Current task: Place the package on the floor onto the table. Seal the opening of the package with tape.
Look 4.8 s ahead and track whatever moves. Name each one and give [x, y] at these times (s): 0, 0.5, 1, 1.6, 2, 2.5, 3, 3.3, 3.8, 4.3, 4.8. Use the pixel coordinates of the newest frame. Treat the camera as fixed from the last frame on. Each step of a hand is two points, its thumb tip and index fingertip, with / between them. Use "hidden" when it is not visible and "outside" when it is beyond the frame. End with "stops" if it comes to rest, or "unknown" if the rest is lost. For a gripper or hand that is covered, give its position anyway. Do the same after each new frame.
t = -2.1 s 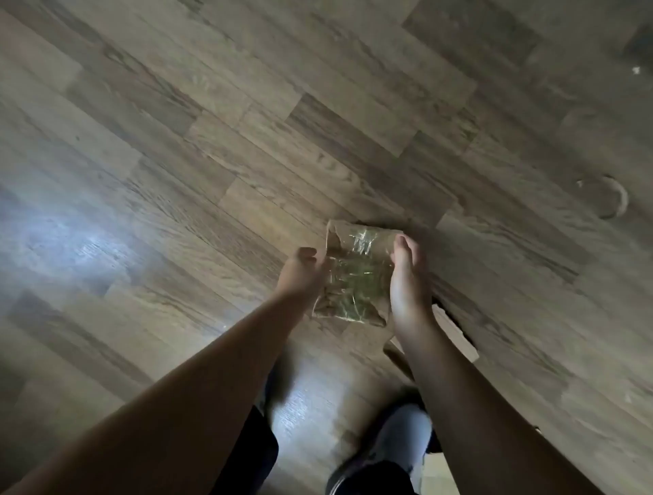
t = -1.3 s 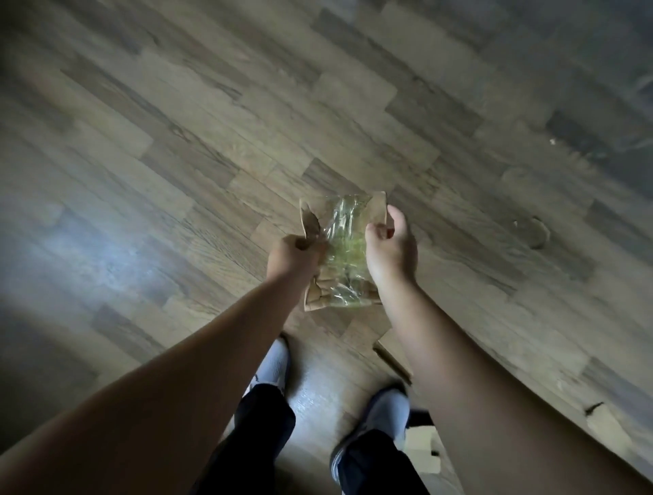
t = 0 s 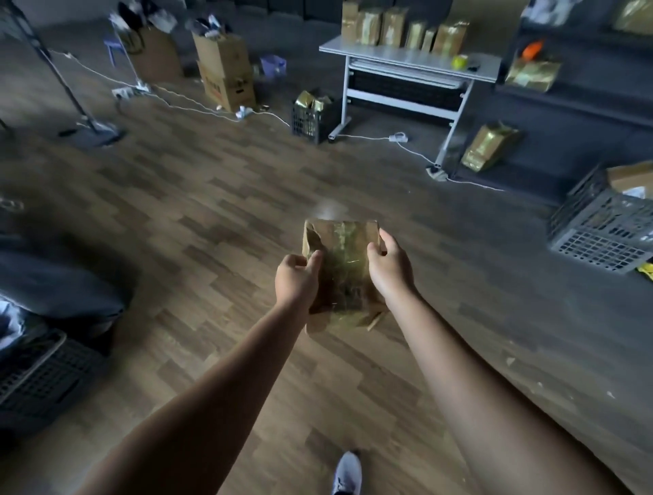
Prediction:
small taped cardboard package: [344, 274] [346, 153] [362, 79] [377, 37] [380, 24] [394, 17] [402, 26] [404, 33] [405, 41] [410, 43] [411, 40]
left hand: [317, 249]/[312, 263] [328, 136]/[324, 149] [350, 66]/[347, 74] [368, 25]/[366, 34] [373, 13]/[369, 22] [388, 8]/[385, 14] [396, 20]/[395, 24] [398, 31]/[396, 32] [397, 39]/[397, 40] [403, 40]/[402, 43] [409, 32]/[407, 41]
right hand: [372, 242]/[378, 228] [368, 137]/[368, 146] [382, 70]/[380, 77] [392, 29]/[388, 35] [394, 16]/[391, 20] [407, 10]/[406, 15] [413, 21]/[412, 24] [412, 29]/[413, 34] [417, 35]/[416, 41] stops

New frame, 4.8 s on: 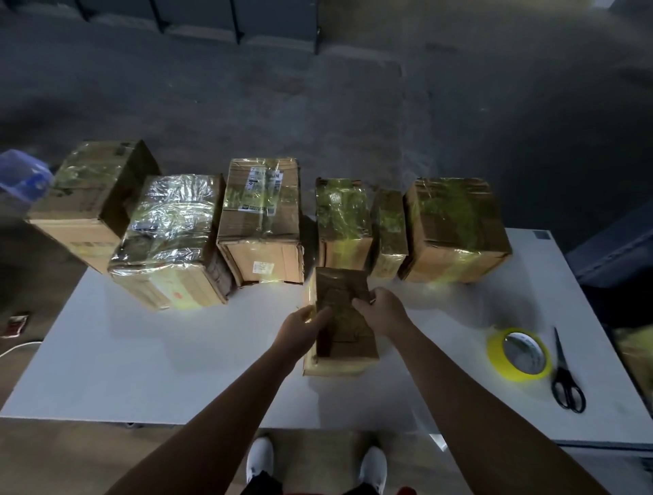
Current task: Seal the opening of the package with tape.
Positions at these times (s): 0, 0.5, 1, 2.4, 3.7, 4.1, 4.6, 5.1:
small taped cardboard package: [342, 322] [339, 320] [323, 321] [344, 317] [332, 323] stops
yellow tape roll: [519, 354] [519, 354] [519, 354] [519, 354] [519, 354] [521, 351] [496, 350] [488, 354]
left hand: [330, 306]/[324, 310] [316, 304]/[320, 310] [287, 311]/[281, 315] [326, 296]/[328, 309] [451, 336]/[456, 321] [465, 349]/[465, 337] [465, 344]/[460, 342] [469, 349]/[463, 345]
right hand: [353, 297]/[363, 300] [364, 295]/[364, 299] [336, 305]/[364, 292] [363, 308]/[370, 282] [475, 335]/[472, 319] [500, 362]/[490, 356] [496, 346]/[484, 350] [516, 353]/[514, 335]

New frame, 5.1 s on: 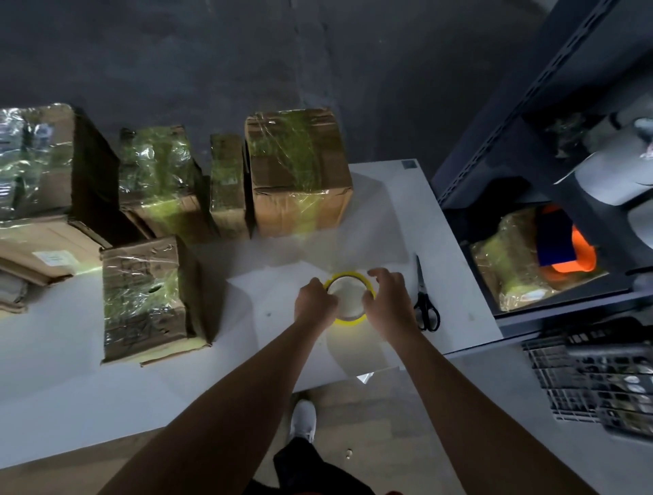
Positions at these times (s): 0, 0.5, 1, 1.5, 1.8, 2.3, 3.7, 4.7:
yellow tape roll: [349, 298] [274, 256] [180, 249] [151, 262] [141, 275] [146, 280] [131, 287] [160, 273]
left hand: [326, 298]/[323, 295] [227, 254]/[238, 258] [116, 248]/[118, 252] [87, 267]/[94, 279] [84, 283]/[82, 296] [75, 285]/[73, 297] [107, 290]/[120, 292] [112, 283]/[119, 296]
right hand: [368, 292]/[368, 274] [282, 252]/[287, 251] [185, 250]/[183, 224] [143, 268]/[131, 239] [129, 283]/[109, 250] [127, 281]/[110, 251] [115, 297]/[103, 264] [153, 281]/[124, 243]

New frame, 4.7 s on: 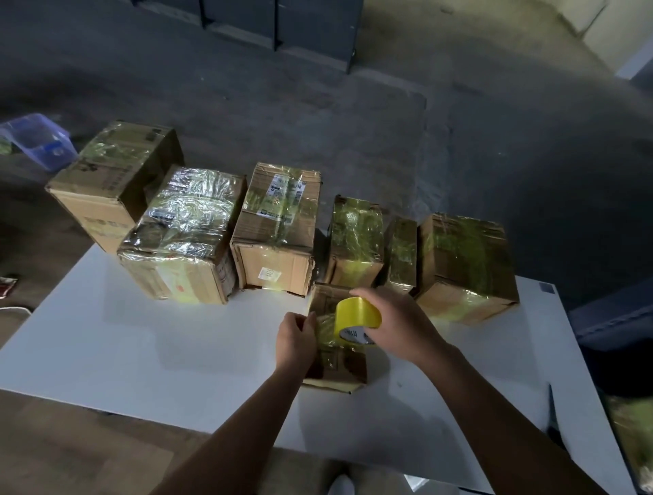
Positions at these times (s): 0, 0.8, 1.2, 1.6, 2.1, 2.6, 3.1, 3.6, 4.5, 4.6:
small taped cardboard package: [336, 347] [338, 339] [337, 330] [335, 333] [337, 334] [342, 336] [320, 350] [315, 351] [319, 342] [320, 342]
yellow tape roll: [357, 320] [385, 336] [384, 337] [386, 339] [387, 346] [377, 333] [330, 330] [331, 328] [354, 326] [352, 327]
left hand: [309, 312]/[308, 323] [325, 325]/[306, 311] [370, 371]/[352, 319] [360, 379]/[360, 326] [355, 382]/[371, 338] [349, 387]/[352, 339] [300, 392]/[295, 347] [305, 381]/[302, 314] [338, 384]/[327, 317] [335, 385]/[325, 320]
right hand: [360, 328]/[351, 291] [383, 343]/[379, 312] [388, 343]/[379, 310] [395, 344]/[395, 323] [393, 354]/[395, 335] [379, 340]/[381, 311] [339, 343]/[339, 310] [336, 335]/[331, 306] [356, 336]/[362, 307] [357, 339]/[368, 317]

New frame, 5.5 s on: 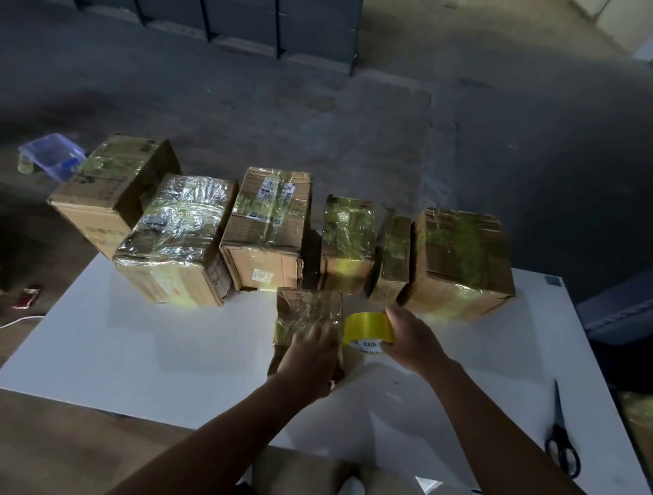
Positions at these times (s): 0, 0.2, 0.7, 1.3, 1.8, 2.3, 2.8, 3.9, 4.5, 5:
small taped cardboard package: [307, 329] [306, 328] [311, 321] [306, 344] [299, 343] [300, 340] [304, 331] [310, 327] [295, 340] [295, 338]
yellow tape roll: [367, 333] [372, 333] [362, 319] [319, 315] [315, 317] [328, 312] [356, 326] [358, 327] [319, 322] [329, 317]
left hand: [328, 377]/[335, 326] [332, 371]/[343, 331] [326, 370]/[328, 344] [295, 396]/[291, 346] [291, 383]/[282, 314] [304, 372]/[291, 310] [308, 374]/[310, 312] [318, 379]/[332, 332] [270, 394]/[274, 343] [275, 367]/[285, 318]
right hand: [381, 342]/[386, 325] [385, 341]/[389, 318] [371, 329]/[379, 298] [328, 322]/[337, 293] [330, 324]/[326, 288] [341, 318]/[345, 297] [370, 324]/[374, 308] [366, 330]/[369, 308] [329, 331]/[327, 303] [339, 329]/[339, 304]

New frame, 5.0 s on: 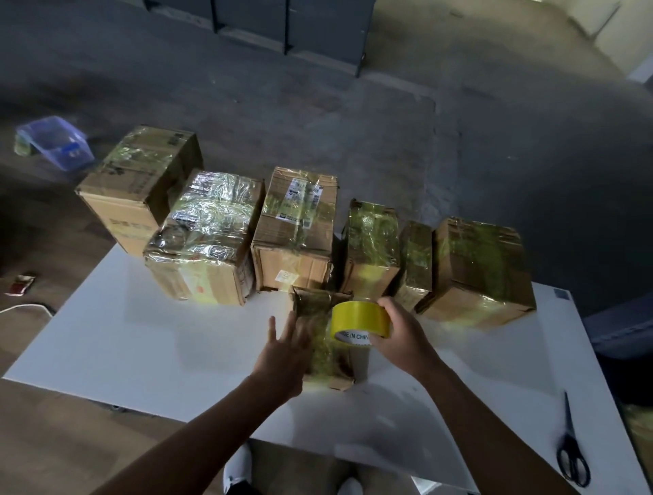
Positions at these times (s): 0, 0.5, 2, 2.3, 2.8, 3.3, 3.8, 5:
small taped cardboard package: [322, 341] [321, 335] [330, 331] [318, 333] [303, 332] [305, 331] [315, 331] [350, 335]
yellow tape roll: [359, 322] [370, 329] [378, 330] [362, 325] [359, 329] [362, 336] [361, 350] [410, 388]
left hand: [302, 369]/[312, 321] [333, 380]/[331, 317] [316, 395]/[318, 330] [308, 404]/[303, 328] [307, 379]/[302, 316] [311, 378]/[316, 317] [315, 373]/[330, 326] [416, 376]/[420, 345]
right hand: [369, 334]/[369, 309] [376, 336]/[374, 307] [382, 340]/[380, 315] [367, 329]/[370, 303] [369, 335]/[362, 305] [375, 344]/[368, 318] [361, 368]/[363, 335] [442, 358]/[437, 347]

